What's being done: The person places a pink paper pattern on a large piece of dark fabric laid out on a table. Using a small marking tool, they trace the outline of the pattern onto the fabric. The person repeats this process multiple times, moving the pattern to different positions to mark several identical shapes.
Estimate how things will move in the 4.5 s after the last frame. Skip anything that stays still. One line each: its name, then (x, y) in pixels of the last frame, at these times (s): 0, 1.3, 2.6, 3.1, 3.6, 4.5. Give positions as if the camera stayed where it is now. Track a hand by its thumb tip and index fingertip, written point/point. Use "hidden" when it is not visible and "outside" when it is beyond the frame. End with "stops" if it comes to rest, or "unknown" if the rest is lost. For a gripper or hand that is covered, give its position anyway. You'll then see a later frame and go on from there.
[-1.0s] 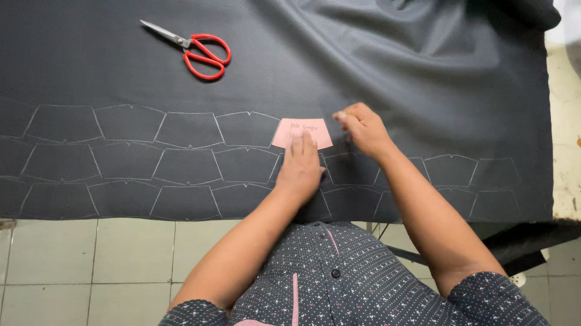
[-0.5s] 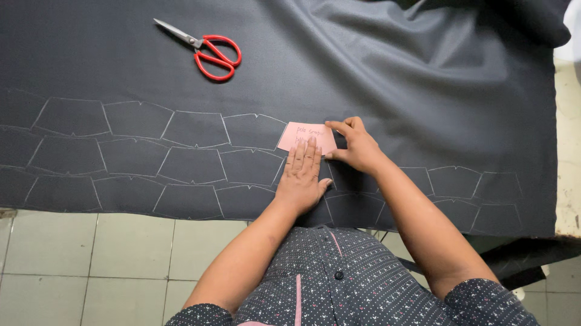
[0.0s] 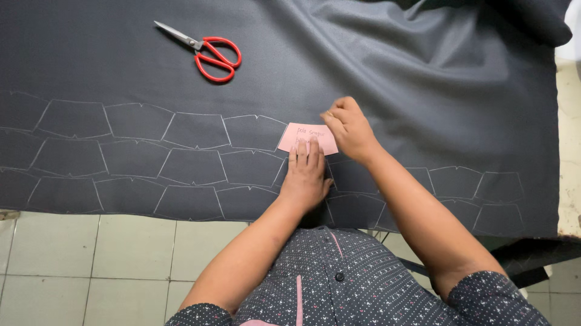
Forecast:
pink paper pattern: (308, 139) (299, 139) (320, 140) (322, 142) (325, 138) (322, 136)
small marking tool: (324, 115) (291, 119) (344, 149) (336, 153) (317, 156) hidden
left hand: (331, 182)/(319, 147) (331, 183)/(317, 144) (323, 133)/(317, 140) (325, 125)/(315, 134) (322, 125)/(313, 132) (315, 116)/(314, 135)
right hand: (325, 117)/(323, 114) (290, 115)/(292, 114) (345, 149)/(345, 147) (338, 155)/(338, 151) (318, 158)/(317, 155) (302, 155)/(300, 151)

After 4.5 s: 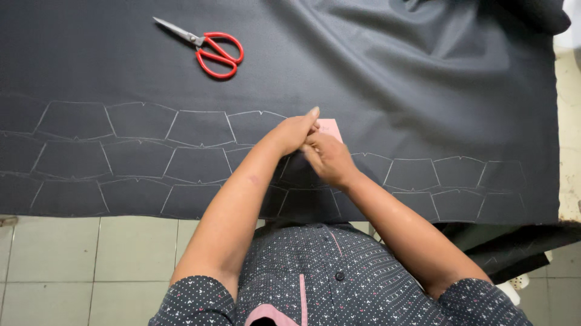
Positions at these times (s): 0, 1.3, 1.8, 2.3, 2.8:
pink paper pattern: (328, 129) (312, 132) stops
left hand: (320, 110)/(318, 130) (311, 106)/(310, 72) (308, 108)/(303, 77) (306, 112)/(300, 83) (305, 110)/(298, 82)
right hand: (307, 150)/(306, 146) (324, 100)/(322, 74) (319, 99)/(319, 74) (313, 107)/(321, 84) (313, 108)/(323, 84)

